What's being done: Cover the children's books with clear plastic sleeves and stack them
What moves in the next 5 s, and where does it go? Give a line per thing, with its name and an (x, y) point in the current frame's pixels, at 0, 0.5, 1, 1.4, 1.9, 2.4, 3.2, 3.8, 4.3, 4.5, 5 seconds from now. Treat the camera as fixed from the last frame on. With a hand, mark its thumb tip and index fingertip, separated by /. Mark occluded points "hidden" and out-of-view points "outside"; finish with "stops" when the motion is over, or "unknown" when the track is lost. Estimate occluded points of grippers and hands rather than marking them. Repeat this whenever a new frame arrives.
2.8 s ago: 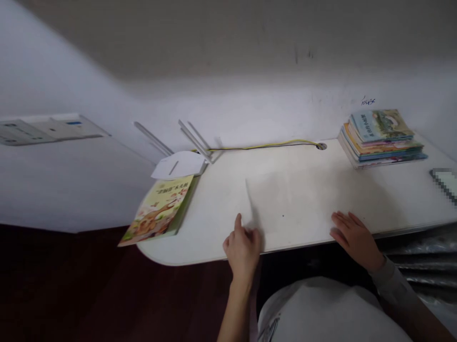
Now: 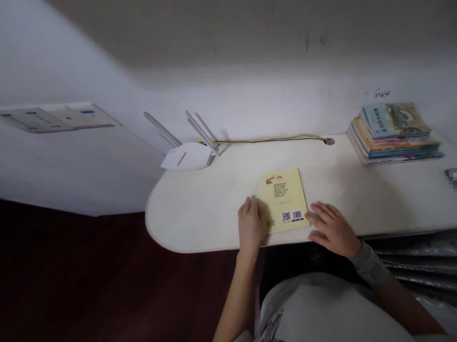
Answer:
yellow children's book: (270, 193) (283, 196) (296, 196) (296, 195) (298, 197) (298, 198) (298, 202) (299, 203) (300, 203) (300, 203) (300, 199)
clear plastic book sleeve: (310, 193) (310, 193) (310, 193) (310, 193) (307, 199) (307, 199) (307, 203) (307, 204) (308, 206) (306, 205) (305, 197)
right hand: (311, 234)/(306, 216) (310, 238)/(304, 218) (334, 208)/(338, 194) (338, 205)/(337, 194) (342, 203)/(337, 192) (344, 202)/(338, 191) (339, 204)/(337, 192) (338, 205)/(335, 193) (336, 202)/(333, 194) (330, 190)/(329, 180) (327, 188)/(328, 174)

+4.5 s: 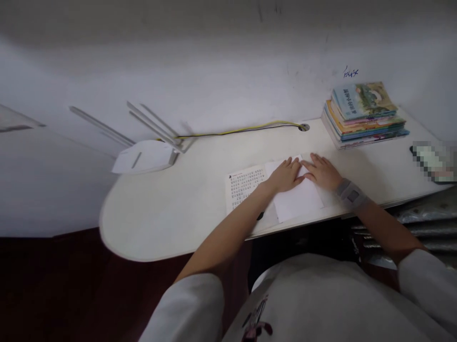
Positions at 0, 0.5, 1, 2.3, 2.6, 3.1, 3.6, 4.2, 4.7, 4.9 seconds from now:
yellow children's book: (272, 195) (271, 194) (273, 193) (276, 192) (281, 190) (278, 190) (287, 186) (290, 186) stops
clear plastic book sleeve: (273, 197) (273, 192) (275, 192) (267, 188) (269, 188) (269, 186) (277, 180) stops
left hand: (303, 178)/(299, 163) (303, 178)/(298, 162) (282, 170)/(279, 158) (258, 169)/(254, 160) (259, 173)/(255, 163) (254, 190)/(242, 173) (256, 191)/(247, 176) (258, 193)/(253, 181) (259, 193)/(252, 179) (260, 192)/(251, 176)
right hand: (306, 178)/(304, 168) (303, 177)/(304, 162) (304, 175)/(303, 165) (295, 200)/(295, 176) (296, 200)/(296, 177) (279, 228)/(277, 191) (287, 217)/(287, 187) (297, 217)/(293, 189) (301, 213)/(294, 188) (295, 212)/(291, 185)

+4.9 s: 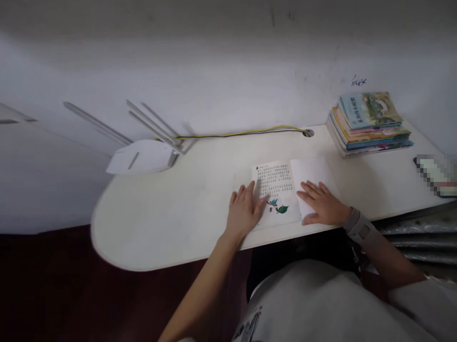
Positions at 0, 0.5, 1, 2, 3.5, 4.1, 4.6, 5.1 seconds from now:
yellow children's book: (294, 192) (294, 191) (296, 191) (323, 182) (313, 188) stops
clear plastic book sleeve: (287, 194) (286, 200) (285, 205) (285, 205) (289, 192) stops
left hand: (263, 200)/(254, 183) (269, 197)/(261, 182) (248, 185)/(249, 186) (330, 197)/(334, 179) (282, 205)/(274, 184) (282, 203)/(274, 186) (283, 203)/(273, 183) (285, 203)/(272, 182)
right hand: (299, 222)/(295, 193) (289, 212)/(288, 189) (290, 212)/(291, 197) (336, 189)/(335, 174) (281, 192)/(276, 176) (280, 191)/(274, 178) (287, 171)/(284, 156) (286, 175)/(286, 166)

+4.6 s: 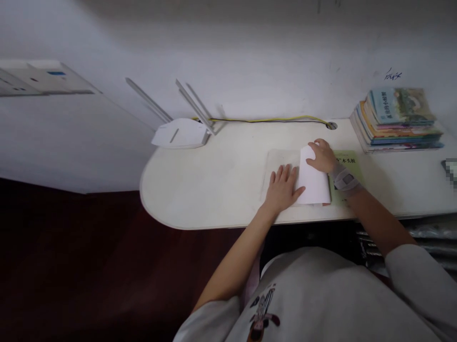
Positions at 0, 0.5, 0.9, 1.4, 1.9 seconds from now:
left hand: (303, 188)/(295, 169) (306, 187)/(294, 167) (306, 189)/(296, 168) (315, 208)/(317, 193) (307, 209)/(315, 198)
right hand: (308, 159)/(307, 145) (307, 163)/(307, 154) (305, 162)/(306, 152) (302, 159)/(304, 154) (306, 165)/(308, 152)

